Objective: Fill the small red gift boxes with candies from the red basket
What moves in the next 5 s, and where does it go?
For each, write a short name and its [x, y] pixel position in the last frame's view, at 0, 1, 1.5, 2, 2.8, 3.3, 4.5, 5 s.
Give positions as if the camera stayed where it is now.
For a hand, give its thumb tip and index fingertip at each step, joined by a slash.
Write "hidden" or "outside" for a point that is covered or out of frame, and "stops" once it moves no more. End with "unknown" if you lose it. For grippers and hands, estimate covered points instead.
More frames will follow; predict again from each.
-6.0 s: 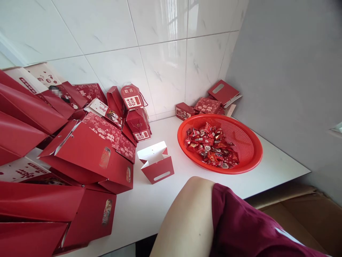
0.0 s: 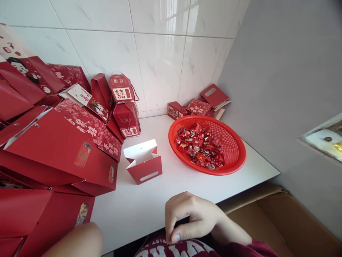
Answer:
red wrapped candy: hidden hidden hidden hidden hidden hidden [152, 147] [134, 150]
right hand: [173, 249]/[170, 244] [175, 205]/[172, 205] [213, 164]/[214, 164] [207, 167]/[196, 151] [210, 168]/[209, 167] unknown

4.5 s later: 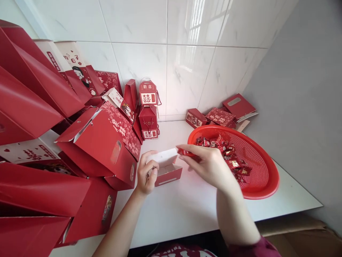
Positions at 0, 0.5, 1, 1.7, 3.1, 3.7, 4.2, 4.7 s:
small red gift box with white interior: [166, 168] [163, 170] [159, 172] [158, 167] [156, 160] [155, 158] [160, 151] [161, 148]
red wrapped candy: [182, 151] [162, 152] [159, 152] [161, 150] [163, 152] hidden hidden hidden
left hand: [157, 169]/[160, 170] [148, 168]/[156, 173] [144, 177]/[154, 178] [149, 167]/[154, 170] [152, 166]/[153, 166] [152, 164]/[154, 155] [163, 161]/[151, 147] [164, 160]/[155, 146]
right hand: [184, 157]/[179, 149] [166, 153]/[159, 151] [165, 154]/[159, 154] [164, 153]/[161, 151] [169, 157]/[164, 156] [166, 157]/[163, 157] [211, 153]/[210, 158] [220, 156]/[216, 158]

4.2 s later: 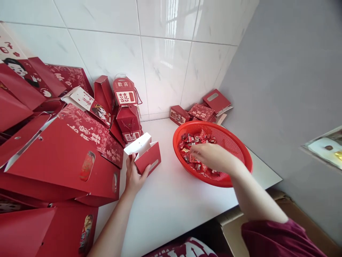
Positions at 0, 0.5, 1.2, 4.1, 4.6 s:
left hand: [149, 166]/[134, 153] [149, 165]/[138, 152] [145, 169]/[139, 154] [142, 173]/[139, 155] [143, 172]/[142, 155]
right hand: [195, 152]/[195, 157] [204, 152]/[200, 154] [195, 157]/[193, 151] [202, 140]/[204, 138] [199, 144]/[200, 138]

